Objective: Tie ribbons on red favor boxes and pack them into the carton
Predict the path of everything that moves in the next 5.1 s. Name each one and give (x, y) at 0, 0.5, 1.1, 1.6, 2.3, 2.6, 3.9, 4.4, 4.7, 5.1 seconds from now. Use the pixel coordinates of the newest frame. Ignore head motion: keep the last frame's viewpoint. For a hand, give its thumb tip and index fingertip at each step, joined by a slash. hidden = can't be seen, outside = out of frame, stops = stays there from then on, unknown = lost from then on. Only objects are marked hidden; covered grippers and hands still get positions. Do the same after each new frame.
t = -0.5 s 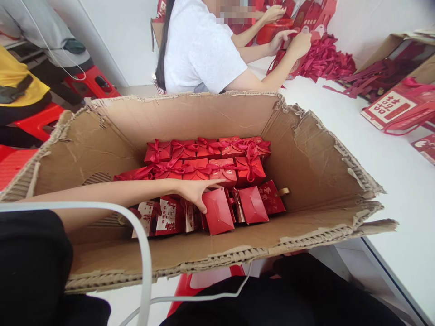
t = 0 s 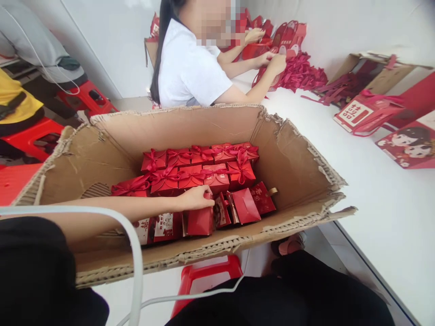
clear pen with black grip: hidden (378, 288) (388, 312) outside (406, 304) (314, 188) (274, 223) hidden hidden hidden
red favor box with gold floral print: (200, 218) (303, 215) hidden (363, 289) (301, 238) (236, 191) hidden hidden hidden hidden
left hand: (213, 202)/(210, 198) (242, 245)/(293, 204) unknown

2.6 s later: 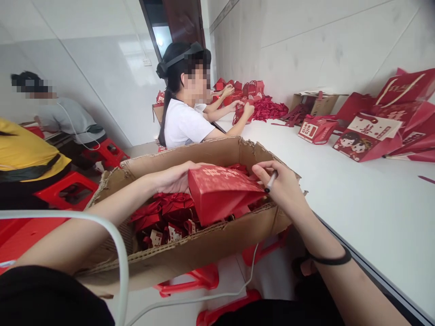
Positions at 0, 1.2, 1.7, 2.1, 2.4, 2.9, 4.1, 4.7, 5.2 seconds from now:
clear pen with black grip: (271, 181) (252, 210) hidden hidden hidden hidden hidden hidden hidden
right hand: (254, 168)/(258, 170) (254, 186)/(248, 191) unknown

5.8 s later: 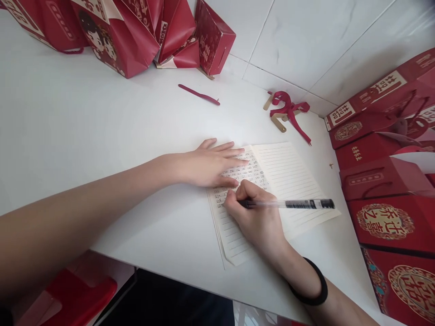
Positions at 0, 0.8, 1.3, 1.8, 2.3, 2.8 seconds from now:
clear pen with black grip: (280, 204) (325, 185) (287, 179) (286, 188) (143, 154) (118, 258)
red favor box with cartoon couple: (117, 39) (117, 39) (96, 31) (103, 103) (148, 189) (100, 254)
left hand: (238, 182)/(247, 165) (186, 98)/(191, 92) (101, 7)/outside (99, 91)/outside (82, 153)/(84, 118) unknown
right hand: (233, 194)/(248, 209) (331, 151)/(297, 157) (279, 154)/(265, 170) (285, 157)/(274, 170) (89, 148)/(92, 106) unknown

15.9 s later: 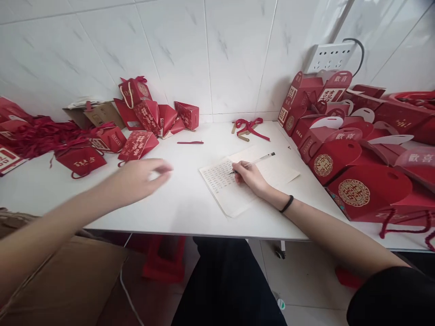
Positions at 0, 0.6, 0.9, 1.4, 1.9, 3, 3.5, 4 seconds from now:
clear pen with black grip: (253, 163) (246, 173) (247, 173) (247, 172) (249, 171) (247, 173) (248, 172) (273, 157)
right hand: (233, 163)/(236, 172) (223, 177)/(234, 182) (224, 183)/(234, 186) (226, 183)/(236, 185) (227, 181)/(237, 185) (226, 183)/(236, 186) (227, 182)/(238, 186) (245, 149)/(247, 158)

